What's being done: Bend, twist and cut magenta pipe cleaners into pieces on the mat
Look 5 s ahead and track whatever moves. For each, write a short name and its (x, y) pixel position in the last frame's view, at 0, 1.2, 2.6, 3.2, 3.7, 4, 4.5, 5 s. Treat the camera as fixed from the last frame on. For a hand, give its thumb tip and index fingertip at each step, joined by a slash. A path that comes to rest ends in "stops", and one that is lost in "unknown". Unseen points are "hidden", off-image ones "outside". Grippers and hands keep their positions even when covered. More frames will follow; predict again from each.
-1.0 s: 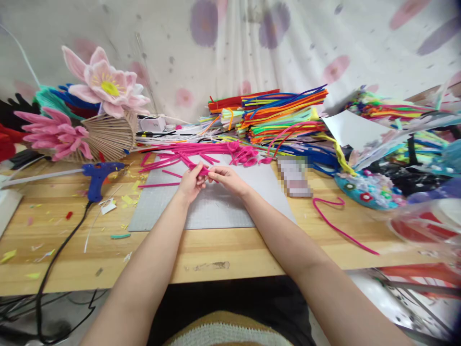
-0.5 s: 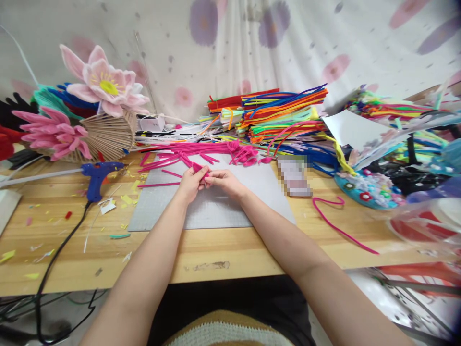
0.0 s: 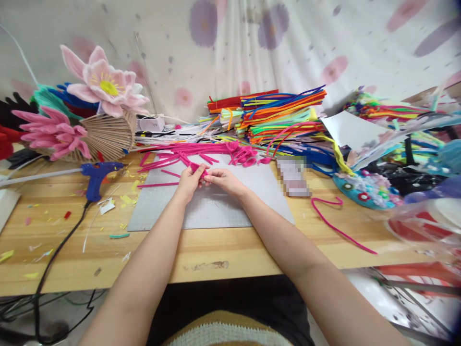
magenta pipe cleaner petal: (200, 172) (202, 170) (208, 173) (203, 164) (215, 162) (215, 164) (215, 164) (221, 162)
left hand: (206, 163)/(207, 168) (214, 168)/(210, 171) (204, 172)/(200, 180) (197, 164)/(200, 173) (212, 168)/(212, 179) (212, 171)/(212, 179) (214, 174)/(213, 180) (216, 168)/(218, 177)
right hand: (204, 178)/(207, 185) (206, 178)/(211, 184) (214, 173)/(220, 179) (222, 158)/(230, 153) (212, 166)/(210, 168) (212, 166)/(210, 169) (212, 167)/(210, 168) (214, 167)/(213, 167)

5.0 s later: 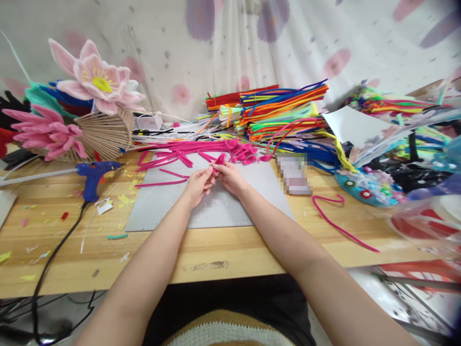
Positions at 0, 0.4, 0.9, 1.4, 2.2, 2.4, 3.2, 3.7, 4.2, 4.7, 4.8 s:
magenta pipe cleaner petal: (220, 161) (216, 161) (217, 164) (214, 163) (198, 172) stops
left hand: (215, 167)/(217, 175) (214, 166)/(212, 175) (211, 163)/(212, 173) (214, 168)/(211, 176) (192, 167)/(188, 172) (204, 163)/(200, 167) (207, 162)/(207, 167) (199, 159)/(203, 164) (192, 158)/(199, 159) (200, 165)/(203, 166) (199, 163)/(205, 165)
right hand: (213, 166)/(212, 166) (208, 167)/(210, 168) (209, 165)/(211, 168) (206, 167)/(207, 167) (208, 176)/(207, 174) (205, 174)/(207, 175) (204, 179)/(207, 178) (203, 178)/(209, 181) (204, 168)/(205, 175) (205, 175)/(204, 178) (205, 176)/(205, 179)

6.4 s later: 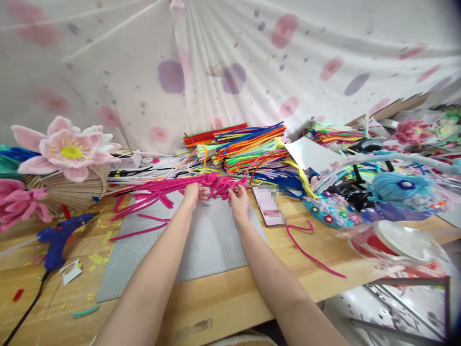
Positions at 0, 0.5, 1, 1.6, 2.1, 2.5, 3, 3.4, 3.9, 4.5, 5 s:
long magenta pipe cleaner: hidden hidden hidden hidden hidden hidden hidden hidden hidden (173, 181) (176, 120)
left hand: (201, 183)/(204, 184) (212, 197)/(210, 198) (199, 186)/(200, 192) (204, 187)/(203, 187) (214, 191)/(212, 191) (213, 192)/(211, 189) (215, 195)/(211, 189) (199, 214)/(202, 205) (149, 215)/(144, 212) (128, 224)/(126, 215) (145, 218)/(146, 210)
right hand: (230, 189)/(235, 186) (226, 190)/(232, 185) (235, 190)/(239, 186) (234, 191)/(238, 185) (233, 191)/(238, 185) (233, 191)/(238, 184) (228, 195)/(226, 192) (220, 202)/(215, 198) (205, 204)/(201, 203) (189, 182)/(187, 180) (202, 149)/(199, 144)

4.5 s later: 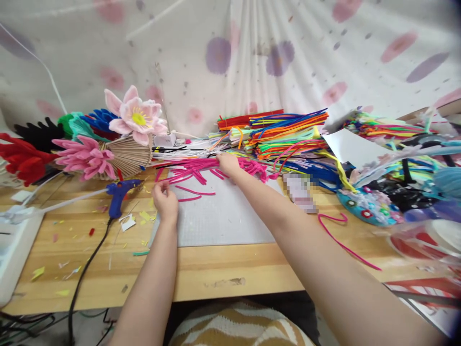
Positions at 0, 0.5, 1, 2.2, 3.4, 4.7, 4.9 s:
long magenta pipe cleaner: (205, 160) (221, 96) (211, 186) (224, 191) (220, 186) (221, 188) (225, 190)
left hand: (168, 191)/(167, 183) (183, 187)/(184, 181) (208, 184)/(205, 178) (227, 184)/(229, 188) (216, 188)/(226, 195) (219, 194)/(226, 200) (224, 196)/(228, 199)
right hand: (220, 161)/(217, 160) (242, 127)/(237, 123) (237, 167)/(231, 169) (217, 176)/(219, 178) (223, 173)/(228, 175) (225, 173)/(221, 174) (225, 172)/(226, 174)

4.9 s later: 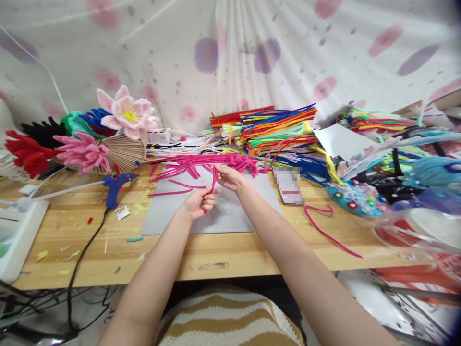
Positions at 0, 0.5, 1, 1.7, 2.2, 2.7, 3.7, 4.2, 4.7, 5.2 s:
long magenta pipe cleaner: (213, 183) (211, 181) (198, 183) (190, 184) (184, 186) (199, 185) (199, 184) (194, 179) (189, 172) (190, 170)
left hand: (212, 188)/(215, 191) (210, 187)/(210, 188) (192, 185)/(198, 184) (181, 175)/(186, 177) (182, 180)/(178, 178) (209, 190)/(206, 188) (202, 183)/(200, 183) (196, 172)/(194, 176) (182, 158)/(189, 166) (183, 157)/(188, 163)
right hand: (214, 166)/(214, 168) (212, 164)/(214, 165) (214, 169)/(214, 170) (205, 175)/(204, 175) (204, 174)/(202, 173) (210, 184)/(212, 184) (211, 180)/(212, 177) (205, 188)/(200, 177) (207, 186)/(208, 194) (203, 187)/(206, 197)

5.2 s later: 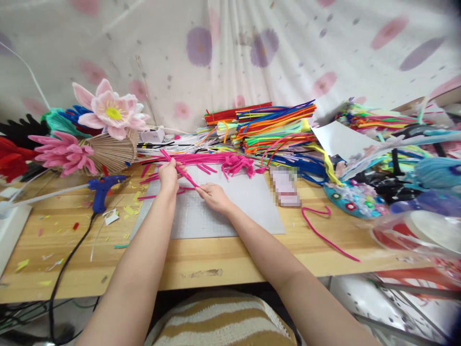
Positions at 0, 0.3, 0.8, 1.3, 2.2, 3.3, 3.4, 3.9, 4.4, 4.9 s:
long magenta pipe cleaner: (182, 171) (187, 174) (190, 176) (189, 176) (183, 167) (182, 166) (185, 161) (183, 173) (174, 177) (172, 172)
left hand: (175, 157)/(180, 163) (182, 161)/(187, 169) (192, 169)/(195, 174) (195, 175)/(199, 181) (174, 154)/(181, 160) (170, 146)/(177, 146) (175, 146)/(185, 153) (191, 175)/(190, 179) (176, 176)/(173, 180) (180, 175)/(179, 178)
right hand: (196, 189)/(199, 199) (198, 193)/(200, 195) (198, 192)/(199, 196) (200, 192)/(202, 199) (195, 186)/(196, 191) (191, 182)/(194, 195) (195, 182)/(196, 194) (191, 186)/(194, 197) (193, 196)/(201, 206) (209, 167)/(207, 164)

